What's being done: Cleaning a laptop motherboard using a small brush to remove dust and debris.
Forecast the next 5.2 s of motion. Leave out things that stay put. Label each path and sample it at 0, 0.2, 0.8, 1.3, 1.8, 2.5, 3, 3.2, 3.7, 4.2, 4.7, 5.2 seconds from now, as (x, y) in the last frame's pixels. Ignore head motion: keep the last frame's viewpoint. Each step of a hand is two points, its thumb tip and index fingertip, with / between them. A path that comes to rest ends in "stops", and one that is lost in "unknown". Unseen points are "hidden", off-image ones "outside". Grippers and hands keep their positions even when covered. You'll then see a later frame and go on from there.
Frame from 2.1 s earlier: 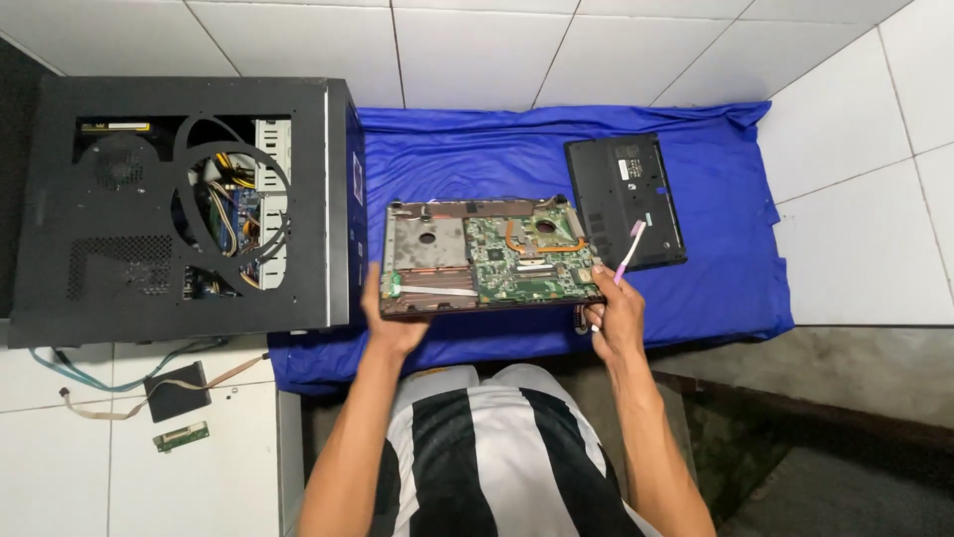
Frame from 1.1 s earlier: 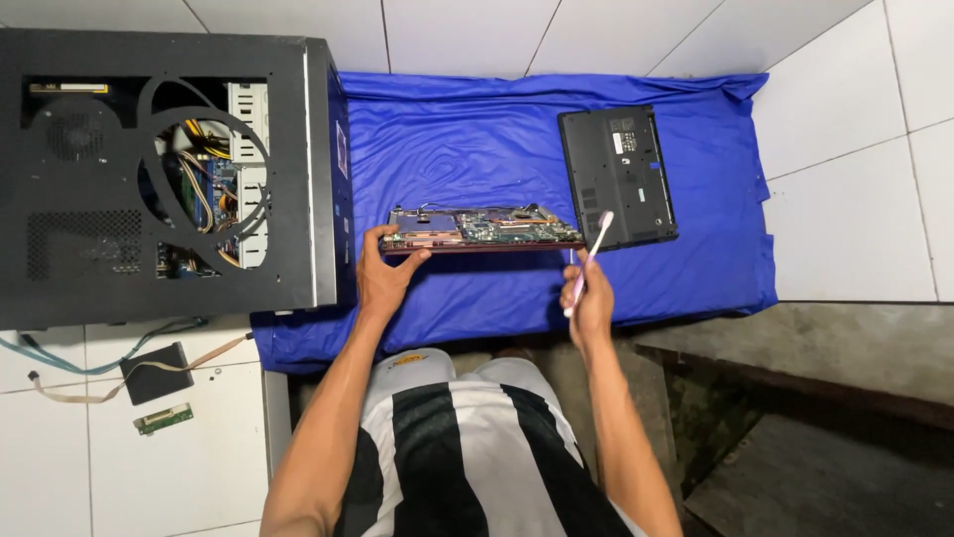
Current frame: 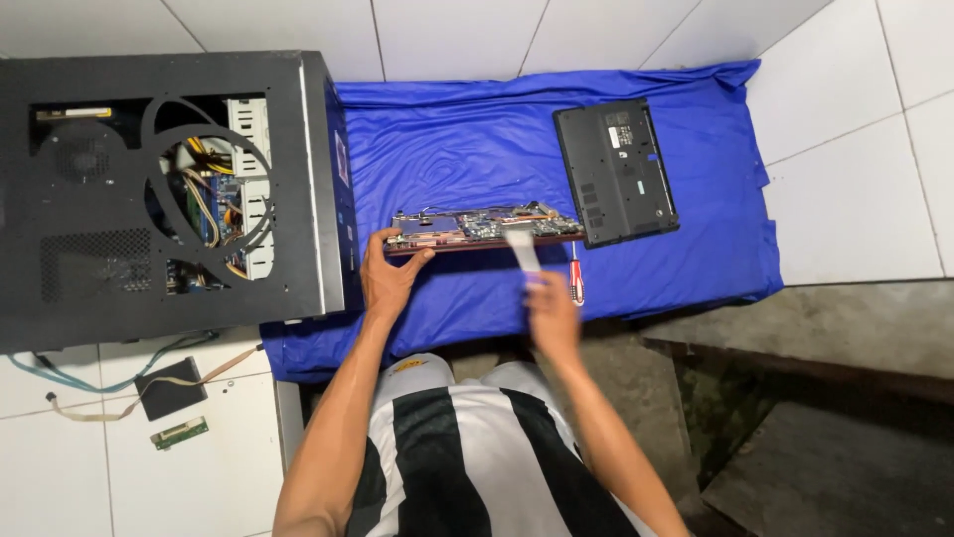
pink and white toothbrush: (532, 268) (607, 269) (548, 255) (482, 261) (472, 252) (482, 245) (501, 252) (489, 263) (500, 222) (491, 215) (490, 225) (481, 275)
left hand: (434, 250)/(398, 231) (435, 268)/(396, 243) (421, 311)/(404, 271) (427, 306)/(414, 264) (464, 321)/(455, 269) (465, 320)/(462, 267) stops
right hand: (542, 293)/(539, 276) (598, 276)/(592, 278) (548, 273)/(548, 259) (484, 285)/(482, 268) (474, 272)/(472, 255) (485, 267)/(481, 249) (510, 276)/(499, 257) (504, 278)/(490, 263) (509, 238)/(500, 224) (496, 231)/(494, 228) (494, 240)/(494, 237) (493, 292)/(487, 281)

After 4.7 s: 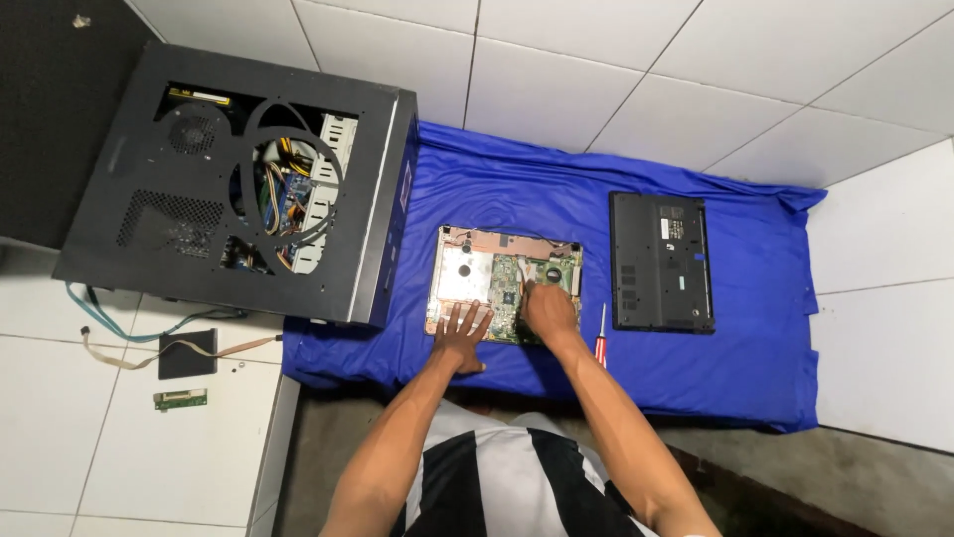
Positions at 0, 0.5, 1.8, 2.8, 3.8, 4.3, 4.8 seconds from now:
pink and white toothbrush: (525, 283) (504, 329) (531, 278) (546, 349) (563, 336) (561, 350) (541, 350)
right hand: (525, 299)/(525, 295) (512, 348)/(509, 336) (533, 291)/(530, 282) (563, 368)/(555, 357) (579, 352)/(569, 336) (571, 363)/(565, 349) (550, 359)/(542, 346)

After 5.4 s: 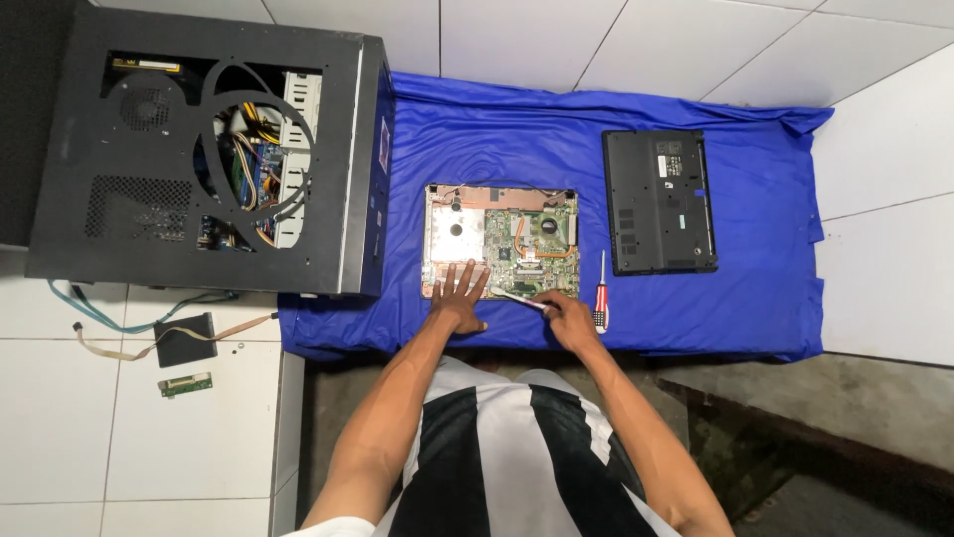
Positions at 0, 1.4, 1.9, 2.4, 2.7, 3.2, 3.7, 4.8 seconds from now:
pink and white toothbrush: (529, 303) (542, 276) (520, 284) (499, 290) (498, 249) (505, 296) (527, 290) (524, 225)
right hand: (549, 306)/(537, 297) (552, 290)/(537, 279) (532, 296)/(519, 284) (505, 322)/(502, 303) (494, 278)/(498, 270) (506, 320)/(509, 310) (525, 315)/(523, 292) (527, 249)/(529, 255)

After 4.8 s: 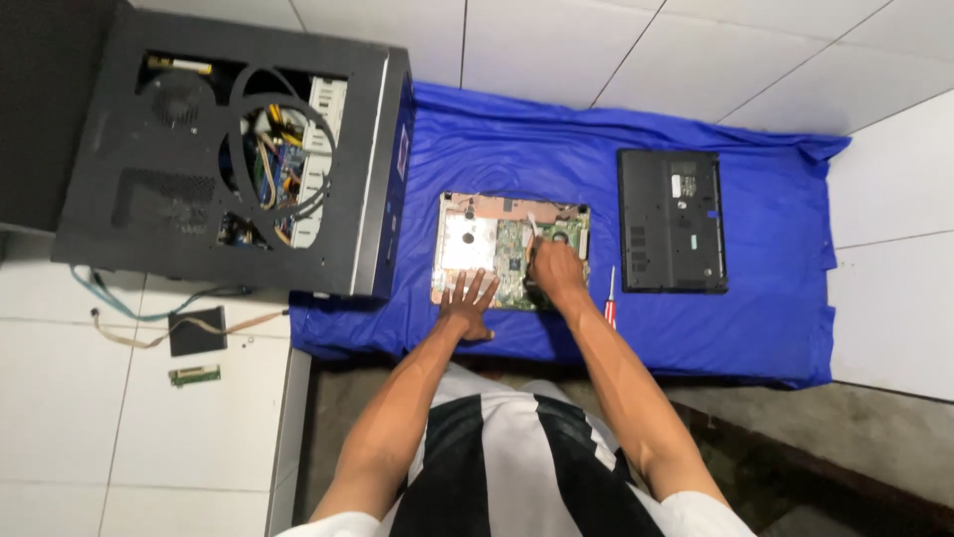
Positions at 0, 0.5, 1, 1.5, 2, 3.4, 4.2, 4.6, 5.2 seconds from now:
pink and white toothbrush: (537, 236) (519, 279) (555, 298) (542, 305) (546, 306) (529, 243) (564, 295) (576, 287) (553, 297)
right hand: (538, 260)/(540, 266) (522, 306)/(519, 286) (566, 310)/(552, 293) (557, 314)/(545, 303) (557, 313)/(546, 304) (532, 261)/(526, 249) (580, 308)/(561, 293) (602, 306)/(578, 288) (569, 313)/(550, 299)

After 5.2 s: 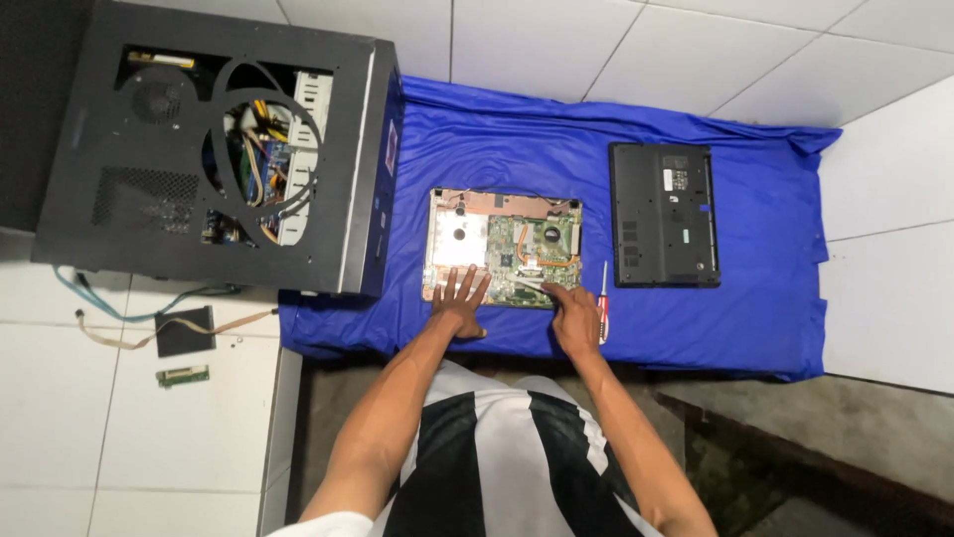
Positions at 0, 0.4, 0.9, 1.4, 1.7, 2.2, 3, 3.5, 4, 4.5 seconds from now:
pink and white toothbrush: (544, 288) (537, 289) (534, 230) (529, 227) (508, 268) (526, 230) (575, 281) (570, 294) (547, 289) (519, 298)
right hand: (561, 304)/(541, 290) (553, 295)/(532, 287) (539, 252)/(530, 239) (529, 247)/(528, 237) (508, 290)/(508, 274) (532, 239)/(528, 232) (601, 302)/(583, 286) (589, 298)/(574, 290) (570, 302)/(554, 290) (529, 329)/(519, 304)

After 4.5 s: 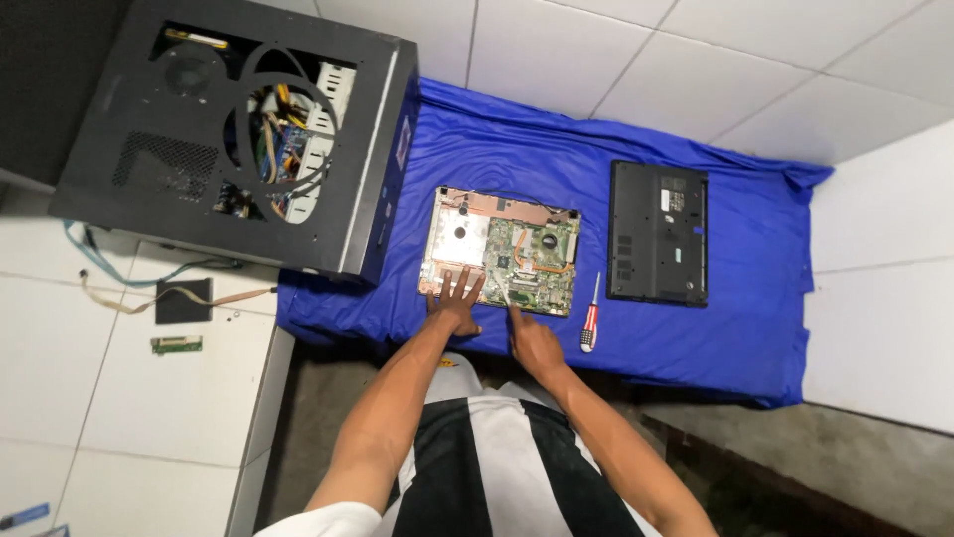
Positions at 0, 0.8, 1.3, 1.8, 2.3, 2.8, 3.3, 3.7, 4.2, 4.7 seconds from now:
pink and white toothbrush: (510, 304) (490, 311) (498, 302) (493, 291) (491, 263) (504, 275) (519, 236) stops
left hand: (480, 333)/(480, 282) (457, 314)/(479, 281) (454, 314)/(480, 285) (452, 313)/(481, 284) (449, 319)/(477, 281) (452, 329)/(477, 281) (449, 327)/(475, 282) (452, 327)/(476, 282) (454, 319)/(476, 284) (453, 319)/(476, 285)
right hand: (517, 335)/(509, 310) (490, 342)/(496, 313) (493, 335)/(498, 306) (486, 323)/(494, 296) (483, 297)/(489, 272) (495, 304)/(502, 280) (511, 258)/(515, 244) (513, 244)/(513, 241) (512, 248)/(515, 257) (515, 245)/(515, 255)

